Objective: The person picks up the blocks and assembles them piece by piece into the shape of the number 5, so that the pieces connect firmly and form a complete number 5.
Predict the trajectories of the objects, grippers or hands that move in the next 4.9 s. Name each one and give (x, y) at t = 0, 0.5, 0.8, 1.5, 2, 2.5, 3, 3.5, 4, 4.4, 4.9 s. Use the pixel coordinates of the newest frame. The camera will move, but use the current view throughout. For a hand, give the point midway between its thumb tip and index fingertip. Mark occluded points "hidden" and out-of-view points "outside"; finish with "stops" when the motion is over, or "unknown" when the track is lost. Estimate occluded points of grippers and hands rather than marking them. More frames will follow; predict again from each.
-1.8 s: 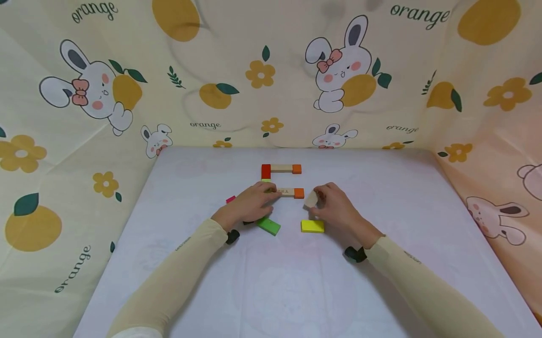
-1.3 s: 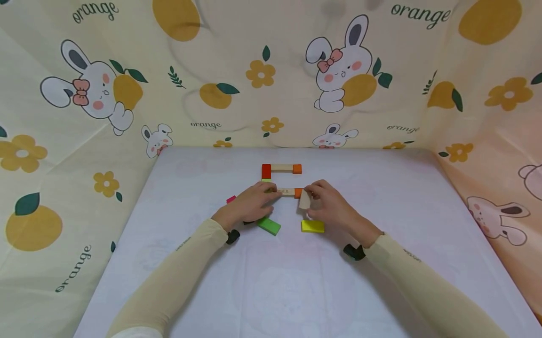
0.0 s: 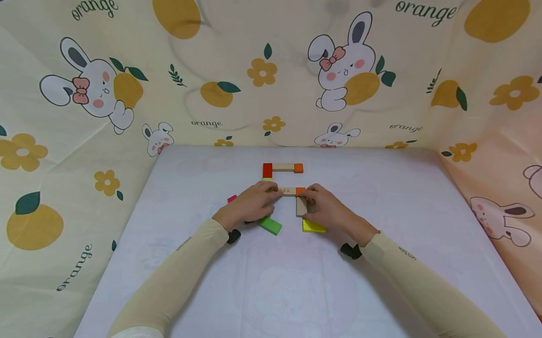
yellow rectangular block: (314, 225) (314, 225) (314, 225) (314, 225) (314, 225) (314, 225) (314, 225) (314, 225) (314, 225) (313, 226) (300, 221)

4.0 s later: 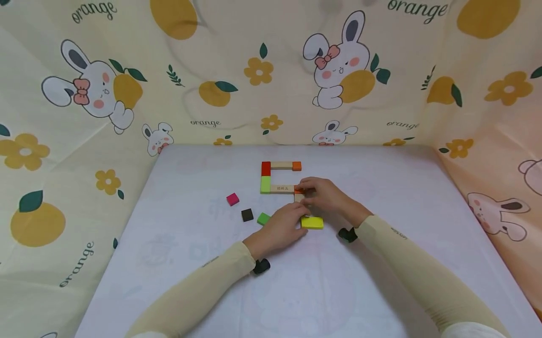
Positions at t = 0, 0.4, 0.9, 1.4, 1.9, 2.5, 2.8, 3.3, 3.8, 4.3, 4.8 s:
yellow rectangular block: (312, 223) (311, 223) (298, 218) (294, 219) stops
left hand: (314, 224) (311, 224) (299, 220) (294, 221) (293, 221) (293, 221) (292, 221) (293, 221) (294, 221) (290, 208) (275, 218)
right hand: (303, 196) (303, 196) (303, 196) (303, 195) (303, 196) (303, 196) (302, 196) (302, 195) (302, 196) (303, 195) (309, 209)

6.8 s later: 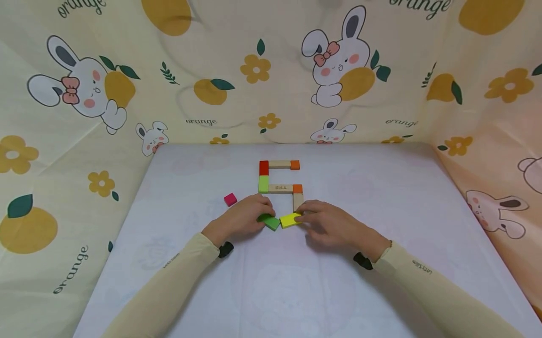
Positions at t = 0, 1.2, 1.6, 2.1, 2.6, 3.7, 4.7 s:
left hand: (276, 221) (269, 214) (246, 210) (251, 215) (251, 214) (260, 210) (262, 211)
right hand: (307, 226) (304, 223) (299, 223) (289, 231) stops

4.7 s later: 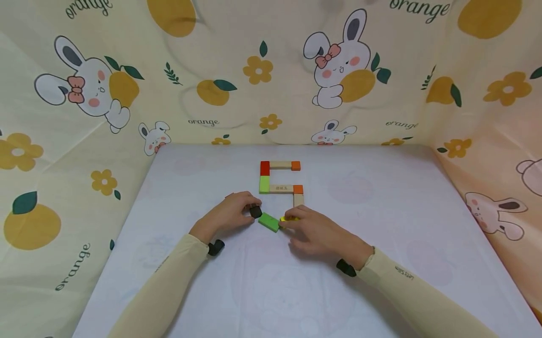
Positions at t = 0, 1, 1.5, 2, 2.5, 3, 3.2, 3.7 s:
pink square block: hidden (232, 199) (234, 197) (249, 198) (252, 200) stops
left hand: (262, 211) (237, 199) (240, 198) (254, 198) (259, 200) stops

